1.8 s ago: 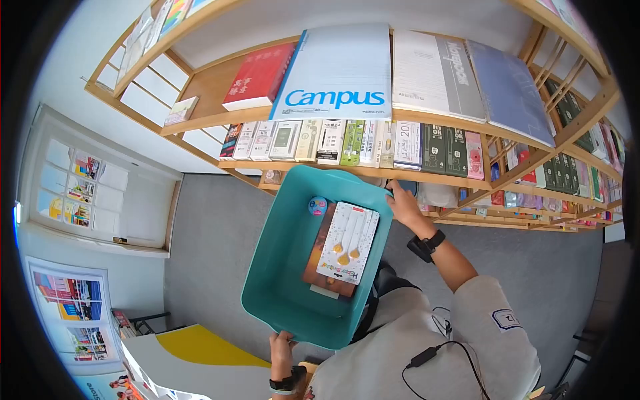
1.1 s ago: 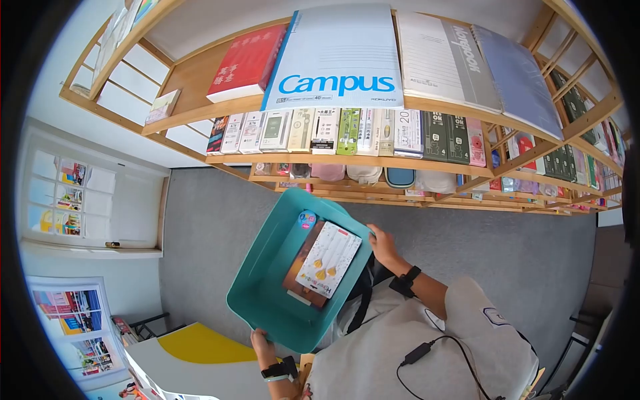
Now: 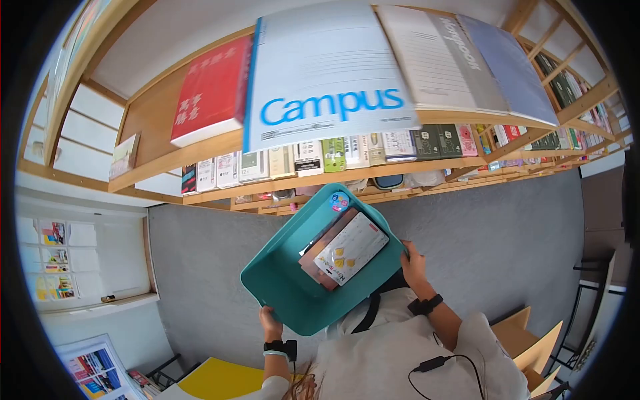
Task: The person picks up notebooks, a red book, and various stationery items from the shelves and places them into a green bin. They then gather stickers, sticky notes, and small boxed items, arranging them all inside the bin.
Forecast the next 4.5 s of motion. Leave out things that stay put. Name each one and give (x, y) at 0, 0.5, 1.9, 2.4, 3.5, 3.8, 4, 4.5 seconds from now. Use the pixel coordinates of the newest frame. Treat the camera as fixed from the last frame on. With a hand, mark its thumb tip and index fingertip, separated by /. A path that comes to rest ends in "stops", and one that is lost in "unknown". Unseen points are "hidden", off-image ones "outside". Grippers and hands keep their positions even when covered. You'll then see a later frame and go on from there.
light blue Campus notebook: (325, 78) (325, 78) (325, 78) (328, 91) (333, 248) stops
left hand: (270, 307)/(270, 303) (255, 298)/(259, 291) (275, 315)/(261, 296) stops
right hand: (402, 252)/(401, 242) (400, 244)/(401, 236) (369, 167)/(338, 183) (351, 158)/(336, 166) (343, 222)/(349, 217) (330, 213)/(332, 205) (338, 247)/(342, 232) (368, 286)/(356, 286)

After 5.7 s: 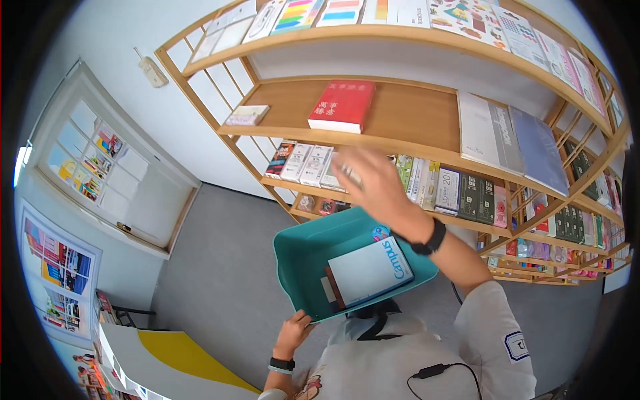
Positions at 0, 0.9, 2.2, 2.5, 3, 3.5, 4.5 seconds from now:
green plastic bin: (352, 263) (350, 260) (355, 261) (354, 260) (352, 259) (347, 258) (342, 253)
thick red book: (342, 105) (342, 105) (369, 238) stops
white and gray notebook: (490, 133) (490, 133) (485, 132) (479, 136) (378, 244) (366, 265) (366, 265)
left hand: (317, 325)/(310, 322) (314, 320)/(307, 317) (312, 320)/(308, 317) (313, 318)/(308, 315) (312, 318)/(307, 315) (310, 318)/(305, 314) (306, 316)/(303, 312)
right hand: (337, 174)/(338, 164) (344, 146)/(339, 102) (466, 164)/(478, 145) (476, 172)/(477, 156) (414, 241)/(412, 229) (376, 244)/(385, 236) (368, 244)/(391, 229)

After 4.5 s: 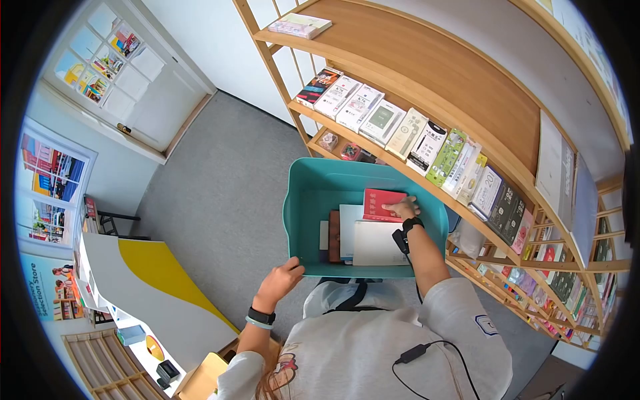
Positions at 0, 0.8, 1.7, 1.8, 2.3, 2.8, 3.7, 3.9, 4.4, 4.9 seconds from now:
thick red book: (384, 205) (366, 202) (320, 209) (314, 215) (313, 230) (313, 232) (319, 236) (323, 233) (320, 232) (379, 244)
right hand: (382, 208)/(410, 201) (376, 202)/(380, 201) (323, 216)/(329, 213) (319, 226)/(322, 223) (319, 237)/(323, 236) (317, 239)/(323, 243) (315, 246)/(318, 243) (321, 239)/(329, 239) (330, 243)/(336, 239) (393, 238)/(388, 227)

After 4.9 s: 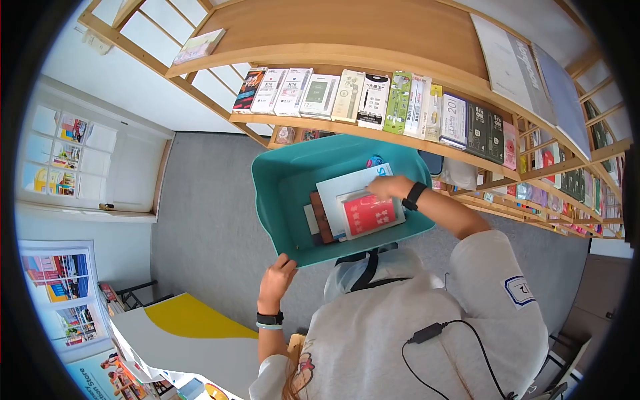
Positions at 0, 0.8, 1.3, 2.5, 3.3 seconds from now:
thick red book: (368, 213) (401, 214) (401, 214) hidden (367, 187)
white and gray notebook: (512, 70) (515, 69) (475, 175) (373, 223) (373, 223)
right hand: (379, 202)/(371, 193) (518, 119)/(524, 96) (533, 217)/(541, 195) (371, 180)/(371, 181) (378, 191)/(371, 178)

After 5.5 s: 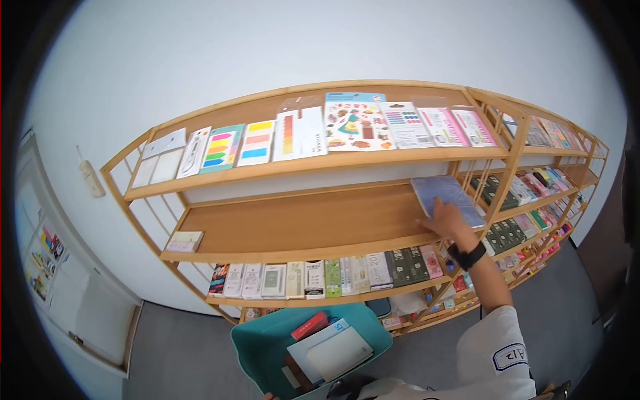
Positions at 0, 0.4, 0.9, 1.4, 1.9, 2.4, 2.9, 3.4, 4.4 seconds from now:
green plastic bin: hidden (308, 349) (303, 351) (305, 349) (304, 348) (305, 348) (299, 349) (298, 346) (289, 342)
blue-purple notebook: hidden (430, 187) (354, 334) (318, 354) stops
orange gradient sticky note pack: (300, 132) (300, 132) (300, 132) (300, 132) (300, 132) (315, 125) (337, 304) (294, 348) (294, 348)
yellow, pink and blue sticky tab pack: (257, 143) (257, 143) (257, 143) (257, 143) (257, 143) (257, 143) (282, 312) (321, 333) (321, 333)
neon arrow sticky tab pack: (222, 148) (222, 148) (222, 148) (222, 148) (222, 148) (222, 148) (222, 148) (222, 148) (209, 141)

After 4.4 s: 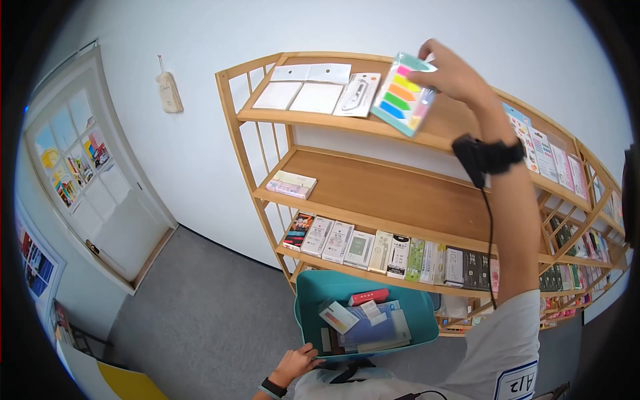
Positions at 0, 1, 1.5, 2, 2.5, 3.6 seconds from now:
green plastic bin: (364, 315) (359, 310) (344, 282) (356, 301) (355, 303) (344, 308)
neon arrow sticky tab pack: (405, 94) (340, 308) (340, 308) (340, 308) (340, 308) hidden
white carded utility cutter: (358, 95) (363, 99) (381, 94) (390, 114) (311, 303) (311, 303)
white sticky note pad in clear packet: (321, 92) (321, 92) (321, 92) (321, 92) (312, 90) (380, 168)
left hand: (323, 362)/(313, 358) (318, 354)/(308, 350) (317, 354)/(307, 349) (313, 353)/(306, 348) (314, 352)/(304, 348) (306, 349)/(299, 344)
right hand: (407, 79)/(418, 63) (338, 101)/(351, 77) (362, 98)/(388, 82) (357, 95)/(365, 76) (306, 115)/(315, 103) (307, 151)/(316, 126)

